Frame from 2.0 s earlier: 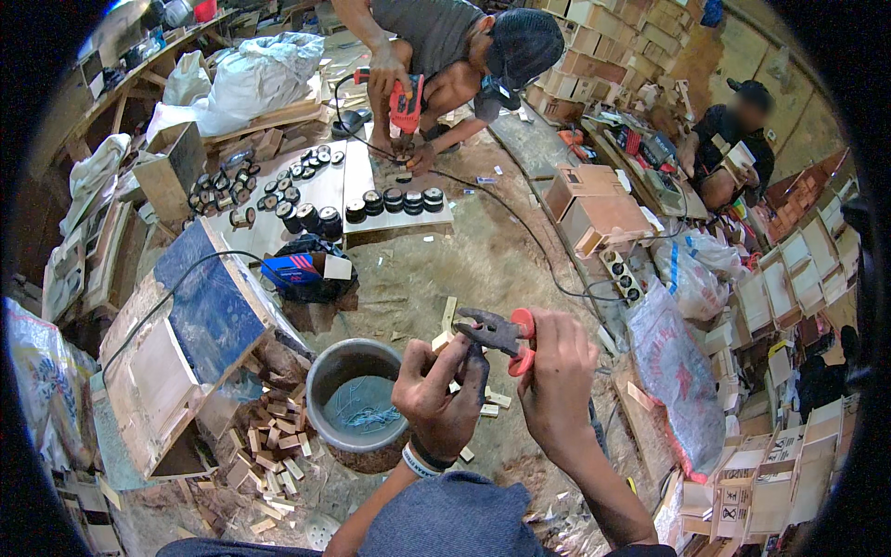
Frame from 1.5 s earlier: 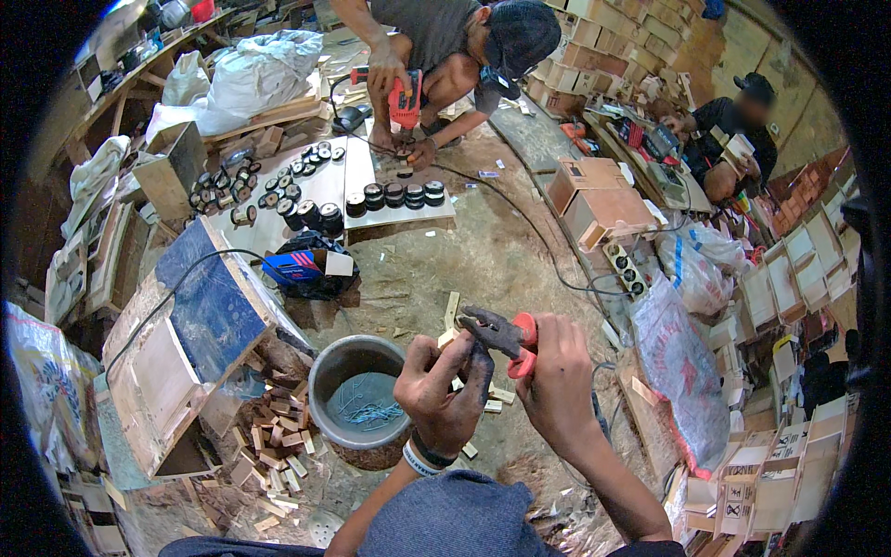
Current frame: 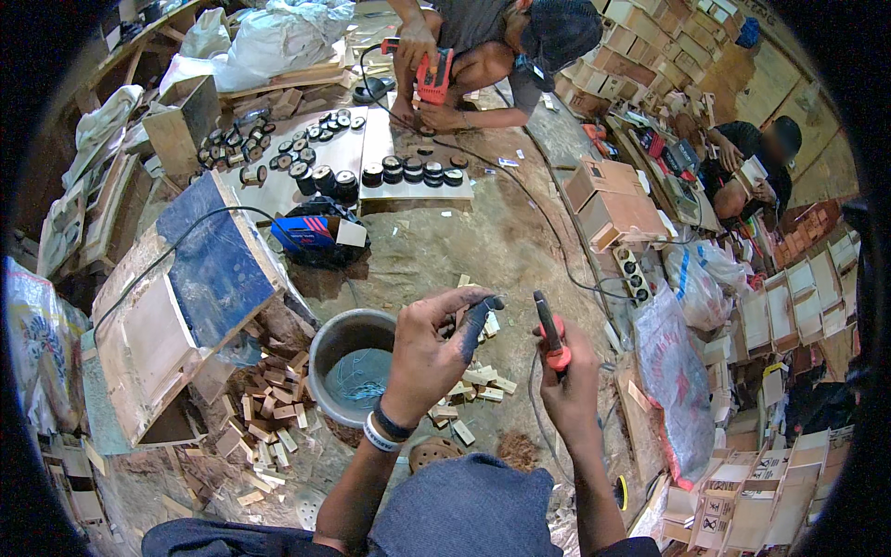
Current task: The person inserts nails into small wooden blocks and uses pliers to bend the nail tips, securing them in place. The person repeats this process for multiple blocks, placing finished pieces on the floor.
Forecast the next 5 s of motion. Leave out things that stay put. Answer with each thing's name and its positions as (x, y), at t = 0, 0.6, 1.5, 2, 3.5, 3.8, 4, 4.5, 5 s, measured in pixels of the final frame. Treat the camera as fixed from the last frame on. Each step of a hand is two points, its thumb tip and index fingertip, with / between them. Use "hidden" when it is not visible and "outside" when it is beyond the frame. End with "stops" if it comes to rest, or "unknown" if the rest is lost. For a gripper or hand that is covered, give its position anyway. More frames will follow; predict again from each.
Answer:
red-handled pliers: (553, 338) (559, 341) (574, 356) (571, 356) (587, 368) (576, 363) (582, 359) (580, 359) (575, 361)
small pale wooden block: hidden (478, 332) (498, 312) (515, 324) (513, 320) (528, 329) stops
small metal nail: (496, 297) (524, 327) (538, 335) (547, 354) (545, 342) (554, 360) (557, 355) (545, 344) (532, 332)
left hand: (487, 310)/(490, 299) (503, 336)/(514, 323) (502, 354)/(517, 333) (519, 366)/(539, 343) (511, 354)/(532, 339) (529, 364)/(550, 347) (531, 366)/(552, 345) (527, 364)/(554, 339) (525, 363)/(550, 338)
right hand: (546, 345)/(547, 325) (556, 351)/(562, 315) (556, 373)/(557, 343) (567, 364)/(576, 325) (569, 384)/(573, 349) (569, 373)/(584, 333) (571, 374)/(592, 331) (562, 369)/(590, 332) (561, 361)/(582, 343)

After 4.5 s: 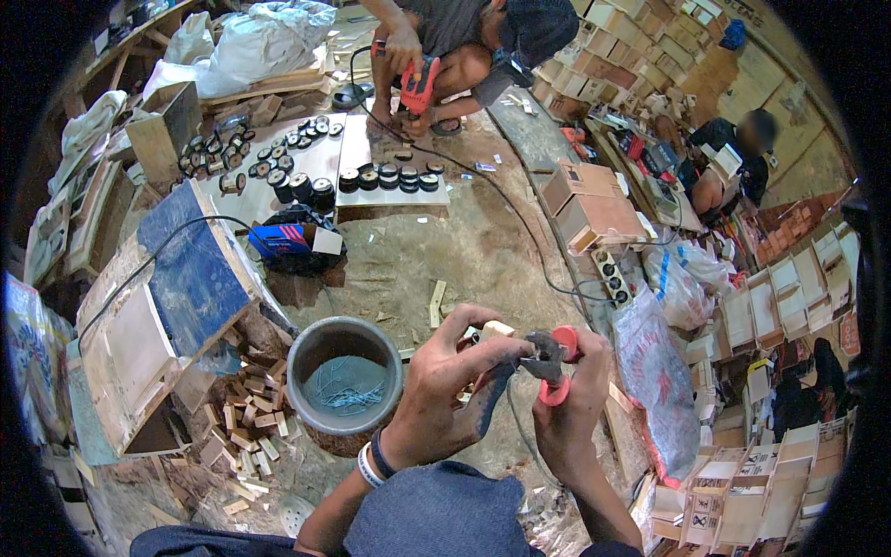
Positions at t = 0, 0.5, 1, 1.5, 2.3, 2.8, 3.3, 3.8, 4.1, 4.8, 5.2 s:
red-handled pliers: (554, 363) (549, 365) (534, 347) (534, 356) (537, 396) (553, 396) (545, 372) (543, 356) (536, 354) (504, 326) (525, 337)
small pale wooden block: (496, 333) (492, 335) (449, 303) (459, 307) (477, 330) (486, 328) (496, 333) (484, 325) (476, 322) (460, 306) (453, 298)
small metal nail: (516, 349) (502, 337) (486, 324) (503, 333) (504, 365) (511, 358) (526, 357) hidden hidden hidden (488, 308)
left hand: (498, 369)/(524, 344) (496, 369)/(519, 343) (468, 338)/(481, 320) (471, 344)/(487, 324) (445, 372)/(486, 353) (474, 369)/(499, 352) (500, 372)/(512, 348) (490, 363)/(503, 338) (479, 357)/(493, 332) (454, 321)/(468, 304) (458, 330)/(475, 302)
right hand: (536, 374)/(563, 336) (535, 366)/(556, 347) (507, 368)/(521, 343) (513, 382)/(518, 350) (506, 422)/(525, 399) (533, 422)/(527, 400) (541, 377)/(547, 334) (539, 368)/(558, 326) (534, 364)/(551, 318) (503, 333)/(508, 307) (501, 347)/(510, 313)

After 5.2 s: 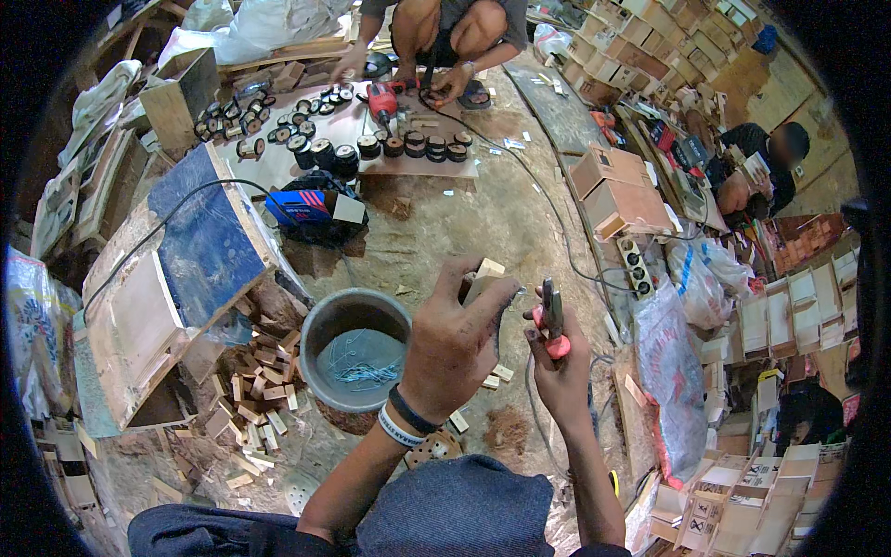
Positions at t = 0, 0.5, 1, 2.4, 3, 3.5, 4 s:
red-handled pliers: (553, 322) (579, 341) (575, 359) (571, 329) (591, 332) (537, 322) (534, 357)
small pale wooden block: (486, 276) (523, 301) (526, 323) (531, 307) (532, 316) (509, 330) (483, 204)
small metal nail: (522, 290) (543, 318) (559, 332) (521, 304) hidden hidden hidden
left hand: (488, 310)/(510, 282) (524, 317)/(537, 256) (551, 337)/(545, 292) (526, 320)/(525, 289) (508, 311)/(506, 309) (445, 312)/(443, 299) (469, 364)/(474, 353)
right hand: (527, 331)/(540, 295) (544, 342)/(554, 313) (560, 355)/(568, 311) (530, 327)/(542, 312) (543, 323)/(564, 302) (518, 335)/(528, 331) (528, 359)/(526, 345)

